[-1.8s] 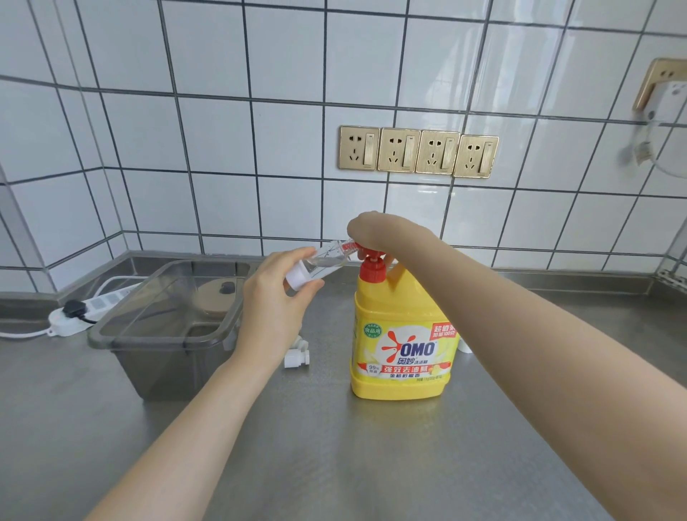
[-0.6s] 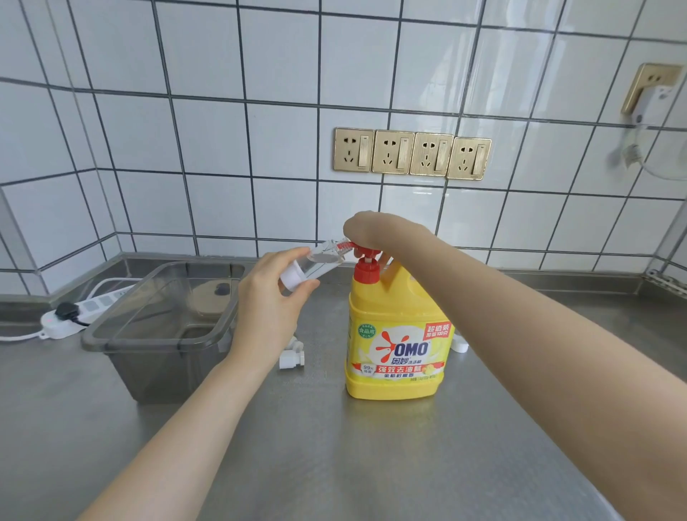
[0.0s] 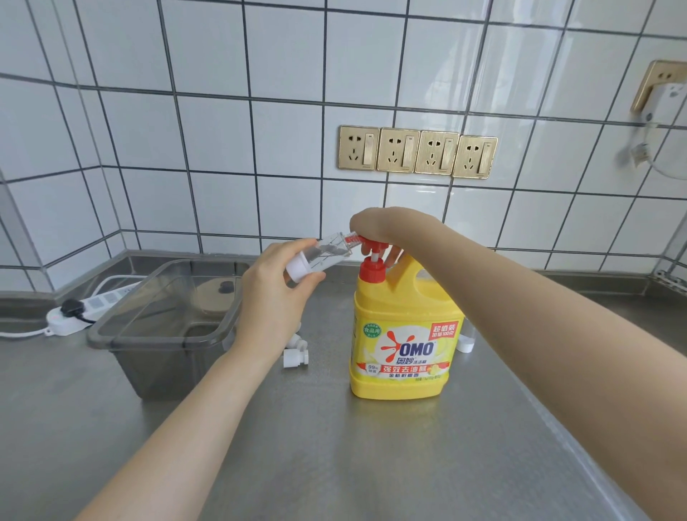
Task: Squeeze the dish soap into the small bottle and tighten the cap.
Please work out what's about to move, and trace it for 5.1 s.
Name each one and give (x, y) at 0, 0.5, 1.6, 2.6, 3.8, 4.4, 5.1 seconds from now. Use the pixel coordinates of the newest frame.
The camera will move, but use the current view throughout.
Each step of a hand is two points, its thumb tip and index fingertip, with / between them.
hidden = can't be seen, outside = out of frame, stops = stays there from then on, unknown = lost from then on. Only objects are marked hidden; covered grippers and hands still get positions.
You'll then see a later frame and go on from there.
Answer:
small clear bottle with white base: (318, 258) (317, 269) (315, 273) (324, 274) (288, 310) (251, 392) (249, 392)
red pump head of the dish soap jug: (372, 244) (371, 258) (371, 257) (372, 250) (372, 238) stops
left hand: (321, 272)/(314, 239) (321, 284)/(313, 252) (319, 288)/(311, 257) (331, 289)/(317, 265) (300, 327)/(292, 302) (259, 414)/(250, 388) (263, 408)/(251, 384)
right hand: (360, 234)/(365, 251) (362, 237)/(363, 247) (360, 241)/(360, 252) (364, 240)/(363, 257) (337, 194)/(326, 202) (301, 356)/(302, 340) (282, 369)/(290, 350)

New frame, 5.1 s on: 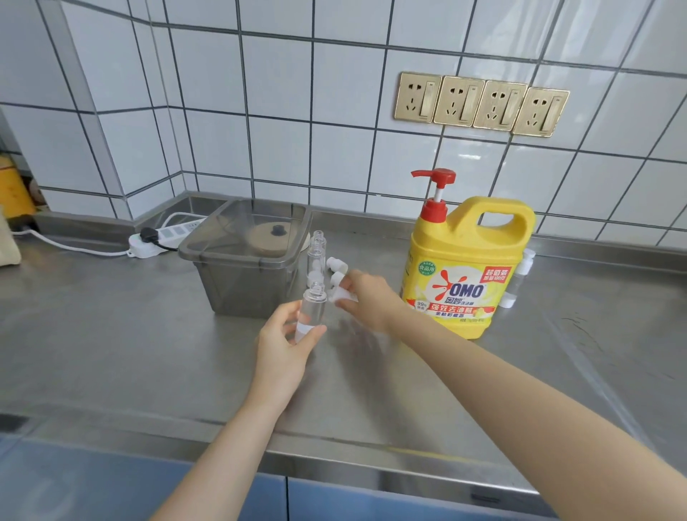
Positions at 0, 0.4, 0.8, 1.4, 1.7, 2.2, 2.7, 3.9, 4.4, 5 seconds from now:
small clear bottle with white base: (311, 313) (322, 317) (330, 321) (326, 321) (329, 322) (329, 323) (331, 324) (465, 351) (522, 329) (522, 298)
white pump cap: (341, 295) (351, 279) (353, 294) (353, 294) (355, 299) (355, 300) (357, 301) (473, 308) (533, 298) (534, 272)
left hand: (322, 327)/(313, 305) (332, 335)/(322, 309) (338, 339)/(333, 309) (336, 336)/(331, 307) (338, 338)/(333, 308) (339, 338)/(335, 308) (340, 340)/(337, 309) (392, 346)/(392, 326) (337, 287)/(319, 272) (324, 267)/(306, 264)
right hand: (337, 299)/(343, 285) (356, 288)/(341, 269) (352, 307)/(339, 287) (344, 305)/(352, 300) (353, 292)/(348, 280) (344, 281)/(356, 289) (353, 302)/(354, 295) (463, 315)/(471, 307) (525, 310)/(539, 298) (520, 288)/(537, 281)

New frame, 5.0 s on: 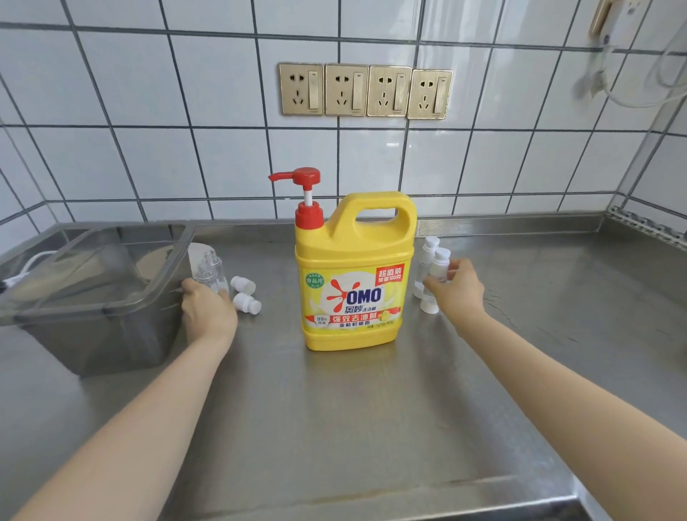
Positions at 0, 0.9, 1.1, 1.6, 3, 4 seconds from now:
small clear bottle with white base: (214, 279) (253, 277) (253, 244) (256, 206) (250, 200) (250, 216)
red pump head of the dish soap jug: (305, 176) (305, 176) (305, 176) (306, 176) (311, 181) (311, 198)
left hand: (219, 292)/(198, 292) (265, 285)/(250, 264) (266, 251)/(250, 231) (265, 214)/(251, 181) (247, 217)/(235, 183) (242, 237)/(235, 197)
right hand: (429, 278)/(446, 268) (418, 250)/(406, 234) (373, 185)/(360, 175) (309, 147)/(312, 160) (292, 173)/(294, 197) (314, 186)/(311, 199)

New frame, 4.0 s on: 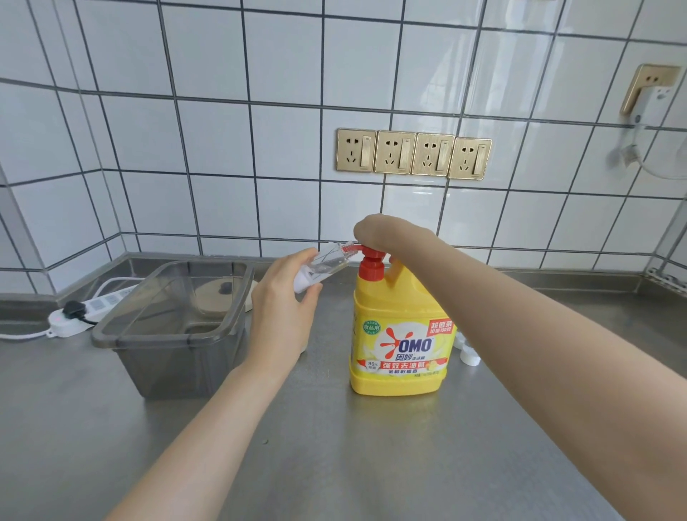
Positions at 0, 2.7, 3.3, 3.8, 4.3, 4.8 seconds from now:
red pump head of the dish soap jug: (371, 251) (373, 237) (372, 249) (373, 246) (373, 240) (372, 253)
left hand: (313, 284)/(311, 249) (322, 272)/(314, 240) (322, 279)/(315, 247) (321, 278)/(314, 247) (322, 272)/(314, 239) (321, 286)/(313, 254)
right hand: (372, 240)/(370, 252) (369, 219)/(371, 231) (369, 243)/(368, 251) (367, 231)/(367, 246) (372, 223)/(375, 239) (368, 237)/(367, 249)

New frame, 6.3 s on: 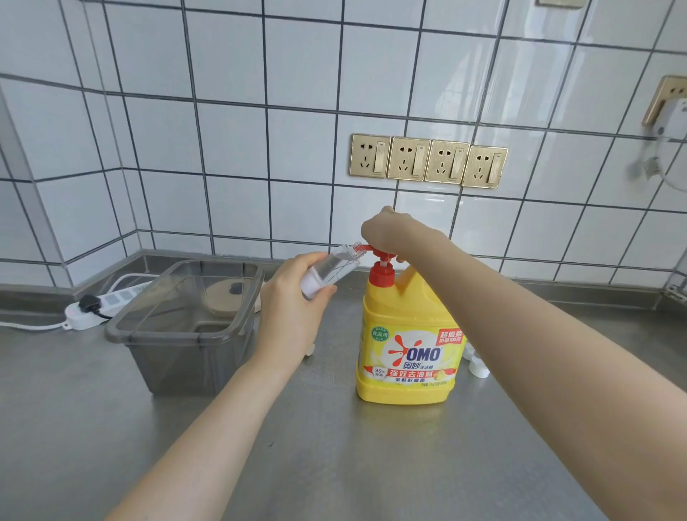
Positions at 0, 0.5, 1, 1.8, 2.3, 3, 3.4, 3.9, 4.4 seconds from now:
small clear bottle with white base: (330, 270) (330, 262) (330, 276) (335, 276) (327, 281) (260, 384) (254, 396) (251, 389) (263, 396)
left hand: (330, 285)/(324, 253) (332, 277)/(325, 246) (333, 292)/(326, 264) (343, 291)/(333, 267) (337, 294)/(325, 275) (274, 405)/(254, 383) (269, 412)/(249, 391) (265, 405)/(242, 387) (275, 414)/(257, 395)
right hand: (377, 235)/(380, 233) (378, 223)/(378, 229) (373, 241)/(373, 251) (375, 233)/(375, 251) (369, 194)/(367, 209) (302, 314)/(307, 317) (299, 343)/(300, 339) (301, 349)/(303, 328) (306, 351)/(291, 336)

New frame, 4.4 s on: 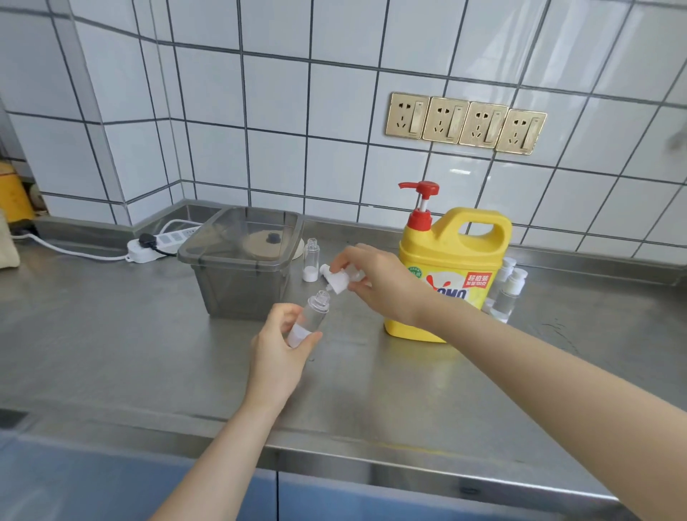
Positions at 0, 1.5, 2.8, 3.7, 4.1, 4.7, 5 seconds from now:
small clear bottle with white base: (309, 319) (320, 328) (426, 345) (521, 317) (518, 311) (521, 315) (521, 315)
white pump cap: (341, 278) (344, 305) (438, 300) (530, 293) (527, 290) (534, 289) (534, 289)
small clear bottle with white base: (311, 261) (311, 261) (311, 261) (316, 259) (313, 256) (326, 266) (355, 263)
left hand: (319, 335)/(305, 317) (328, 341)/(317, 320) (361, 336)/(361, 324) (322, 275)/(305, 267) (323, 266)/(301, 259) (335, 269)/(317, 267) (364, 268)/(350, 259)
right hand: (349, 282)/(337, 269) (337, 292)/(352, 299) (421, 305)/(427, 305) (518, 309)/(529, 302) (507, 307)/(522, 306) (513, 329)/(532, 322) (490, 292)/(487, 279)

